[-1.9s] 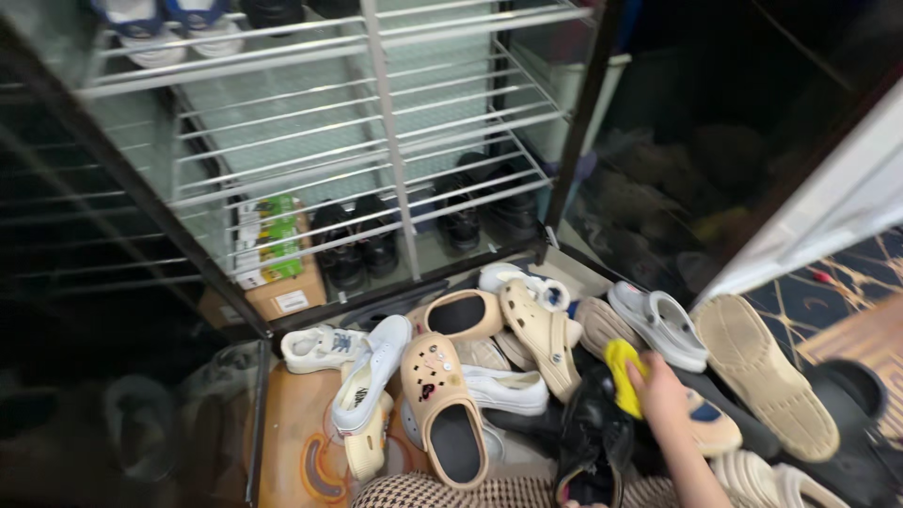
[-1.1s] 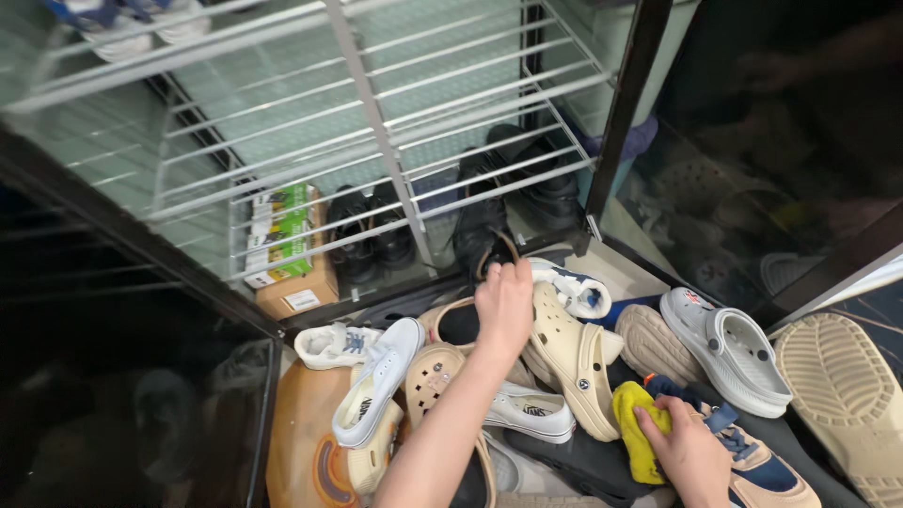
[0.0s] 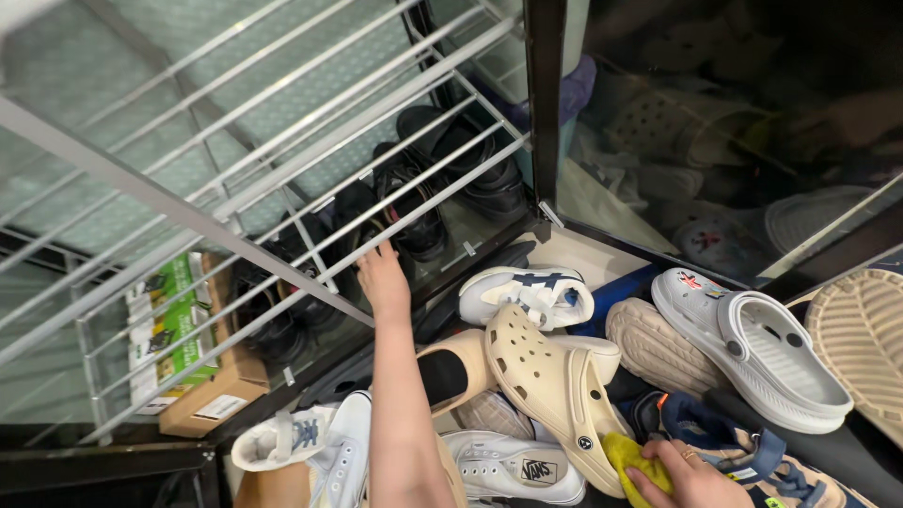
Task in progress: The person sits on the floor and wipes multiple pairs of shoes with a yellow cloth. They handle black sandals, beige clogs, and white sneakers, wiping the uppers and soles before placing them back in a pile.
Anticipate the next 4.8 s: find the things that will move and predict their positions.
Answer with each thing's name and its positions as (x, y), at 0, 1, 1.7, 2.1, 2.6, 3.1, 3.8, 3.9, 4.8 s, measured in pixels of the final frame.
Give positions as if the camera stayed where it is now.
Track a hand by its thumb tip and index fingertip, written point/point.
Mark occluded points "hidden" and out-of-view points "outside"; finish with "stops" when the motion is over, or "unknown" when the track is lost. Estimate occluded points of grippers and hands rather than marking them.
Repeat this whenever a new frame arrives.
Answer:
yellow and gray cloth: (635, 468) outside outside outside outside outside outside outside outside
black leather shoe: (361, 226) (393, 307) stops
black slide sandal: (825, 454) (779, 452) outside outside outside outside outside outside outside
left hand: (393, 254)/(383, 239) outside outside outside outside outside outside outside outside
right hand: (634, 473)/(646, 451) outside outside outside outside outside outside outside outside

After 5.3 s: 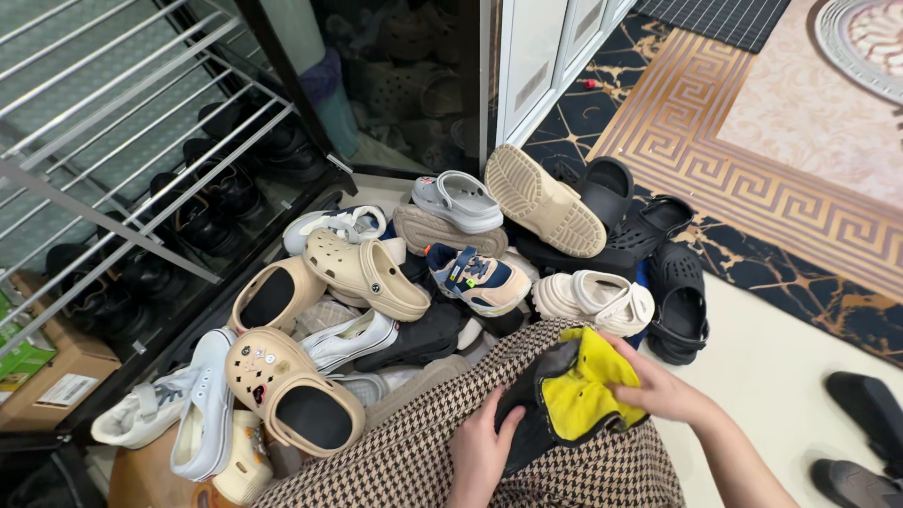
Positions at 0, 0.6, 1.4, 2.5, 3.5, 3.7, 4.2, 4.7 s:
yellow and gray cloth: (586, 385) (599, 346) (433, 337) (419, 410) (444, 395) (438, 340) (441, 401) (421, 335)
black slide sandal: (536, 412) (553, 400) (482, 393) (436, 367) (429, 375) (429, 383) (434, 363) (431, 385)
left hand: (520, 408)/(498, 386) (559, 469)/(518, 412) (464, 425)/(455, 404) (420, 415)/(430, 398) (419, 409)/(418, 397) (424, 401)/(415, 394) (428, 400)/(421, 388) (422, 406)/(417, 396)
right hand: (610, 386)/(595, 332) (615, 341)/(595, 342) (448, 331)/(459, 306) (411, 451)/(399, 420) (435, 392)/(434, 374) (422, 323)/(426, 312) (439, 430)/(429, 408) (414, 307)/(421, 299)

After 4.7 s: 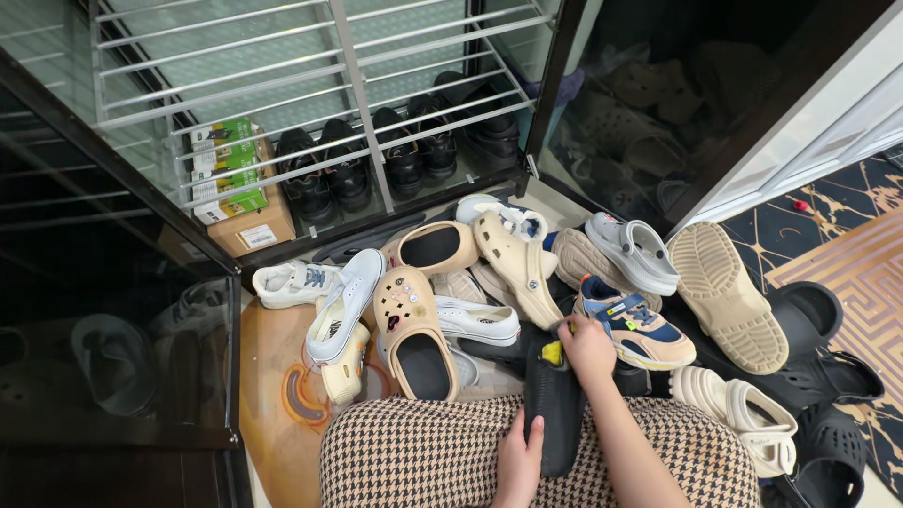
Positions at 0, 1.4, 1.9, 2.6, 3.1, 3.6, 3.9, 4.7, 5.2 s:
yellow and gray cloth: (553, 353) (553, 396) (560, 371) (744, 463) (682, 503) (573, 428) (595, 419) (591, 415) (656, 442)
black slide sandal: (552, 404) (565, 387) (563, 405) (618, 427) (591, 390) (579, 389) (583, 386) (580, 393) (601, 399)
left hand: (539, 418)/(529, 405) (563, 445)/(529, 414) (566, 442)/(531, 416) outside/(662, 476) (579, 398)/(561, 381) (542, 357)/(570, 365) (566, 365)/(536, 352) (559, 371)/(533, 361) (602, 427)/(556, 363)
right hand: (561, 324)/(568, 321) (531, 394)/(531, 379) (554, 371)/(562, 356) outside/(872, 497) (714, 484)/(726, 454) (628, 453)/(618, 427) (611, 446)/(614, 397) (581, 443)/(578, 425) (698, 466)/(673, 439)

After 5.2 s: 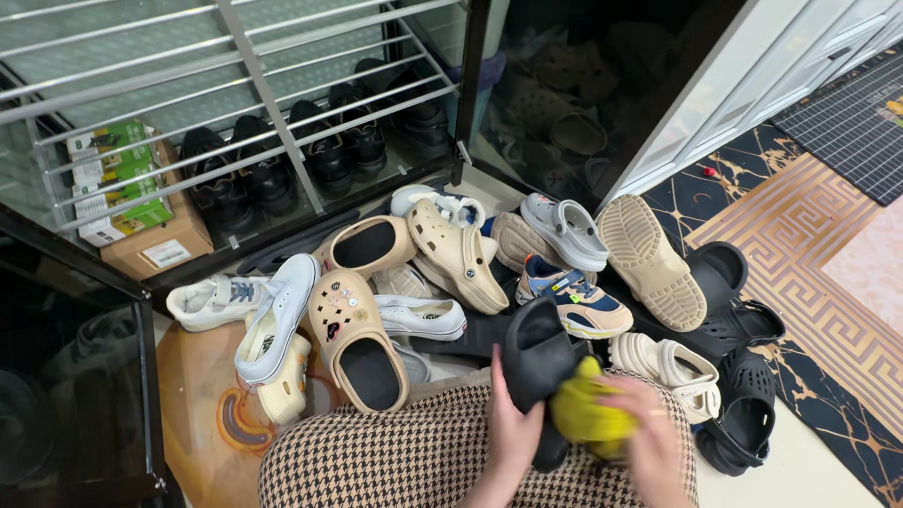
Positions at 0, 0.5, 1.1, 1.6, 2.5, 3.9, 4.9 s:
yellow and gray cloth: (590, 406) (564, 371) (540, 318) (512, 314) (522, 362) (511, 434) (479, 425)
black slide sandal: (539, 374) (532, 366) (519, 391) (508, 394) (479, 357) (426, 340) (430, 329)
left hand: (543, 401)/(494, 346) (527, 406)/(499, 358) (506, 423)/(481, 371) (495, 383)/(479, 361) (472, 355)/(473, 343) (409, 342)/(402, 328) (420, 341)/(391, 313)
right hand: (627, 423)/(604, 401) (563, 301)/(565, 303) (541, 262)/(543, 262) (509, 345)/(522, 303) (524, 394)/(526, 356) (523, 427)/(524, 414) (488, 415)/(484, 399)

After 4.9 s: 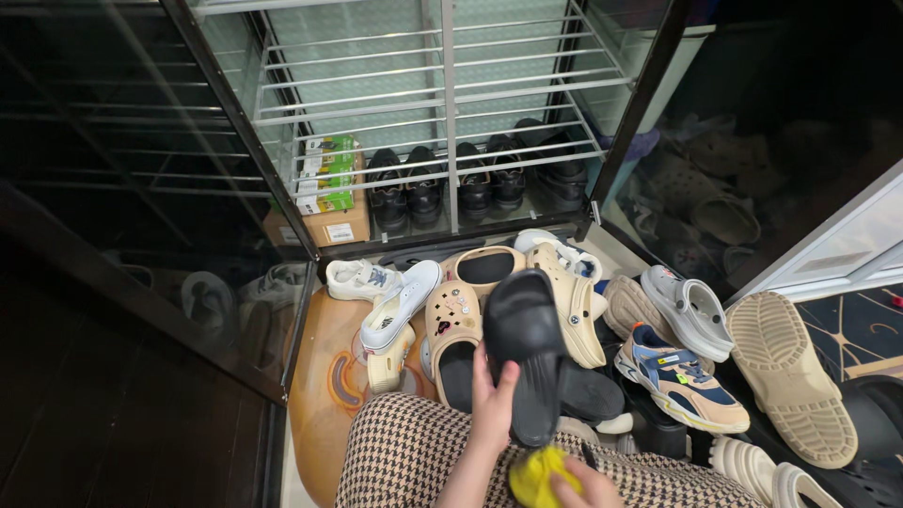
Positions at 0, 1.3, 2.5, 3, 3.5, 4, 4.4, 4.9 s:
yellow and gray cloth: (543, 477) (560, 486) (578, 413) (560, 418) (616, 497) (604, 430) (668, 384) (621, 440)
black slide sandal: (526, 353) (508, 388) (533, 315) (525, 316) (521, 344) stops
black clog with charm: (586, 391) (586, 391) (586, 391) (577, 365) (604, 379) (661, 430) (648, 451) (641, 426)
left hand: (514, 362)/(493, 332) (487, 391)/(472, 372) (520, 313)/(496, 297) (520, 359)/(499, 341) (561, 398)/(553, 365) (640, 495)/(636, 444) (643, 507)/(611, 440) (620, 483)/(615, 466)
right hand: (555, 470)/(555, 453) (562, 491)/(558, 462) (583, 408)/(610, 383) (573, 428)/(594, 398) outside/(614, 460) (618, 471)/(631, 427) (683, 368)/(700, 359) (611, 481)/(624, 449)

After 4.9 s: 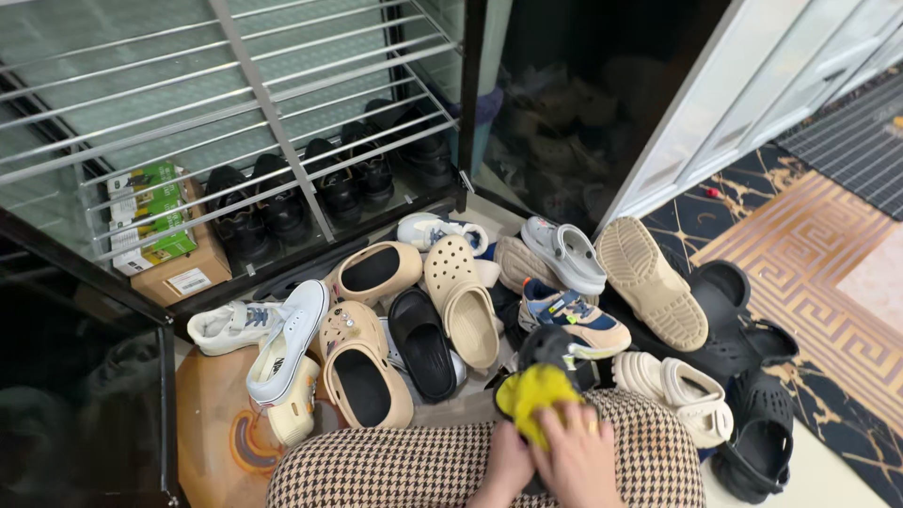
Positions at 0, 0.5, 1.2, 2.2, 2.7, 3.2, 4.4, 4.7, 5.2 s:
yellow and gray cloth: (538, 399) (593, 343) (521, 366) (518, 375) (560, 451) (504, 428) (513, 360) (520, 381) (549, 410)
black clog with charm: (550, 381) (546, 403) (517, 430) (508, 427) (500, 407) (485, 437) (503, 425) (499, 432) (505, 434)
left hand: (550, 436)/(543, 420) (530, 461)/(509, 409) (503, 446)/(485, 402) (486, 423)/(506, 413) (491, 430)/(510, 419) (470, 445)/(477, 438) (502, 470)/(479, 441) (492, 474)/(468, 446) outside/(471, 446)
right hand: (538, 441)/(542, 407) (590, 308)/(599, 302) (543, 369)/(553, 349) (514, 359)/(530, 333) (567, 421)/(585, 397) (504, 415)/(512, 386) (518, 360)/(530, 353) (523, 365)/(536, 344) (539, 365)/(530, 361)

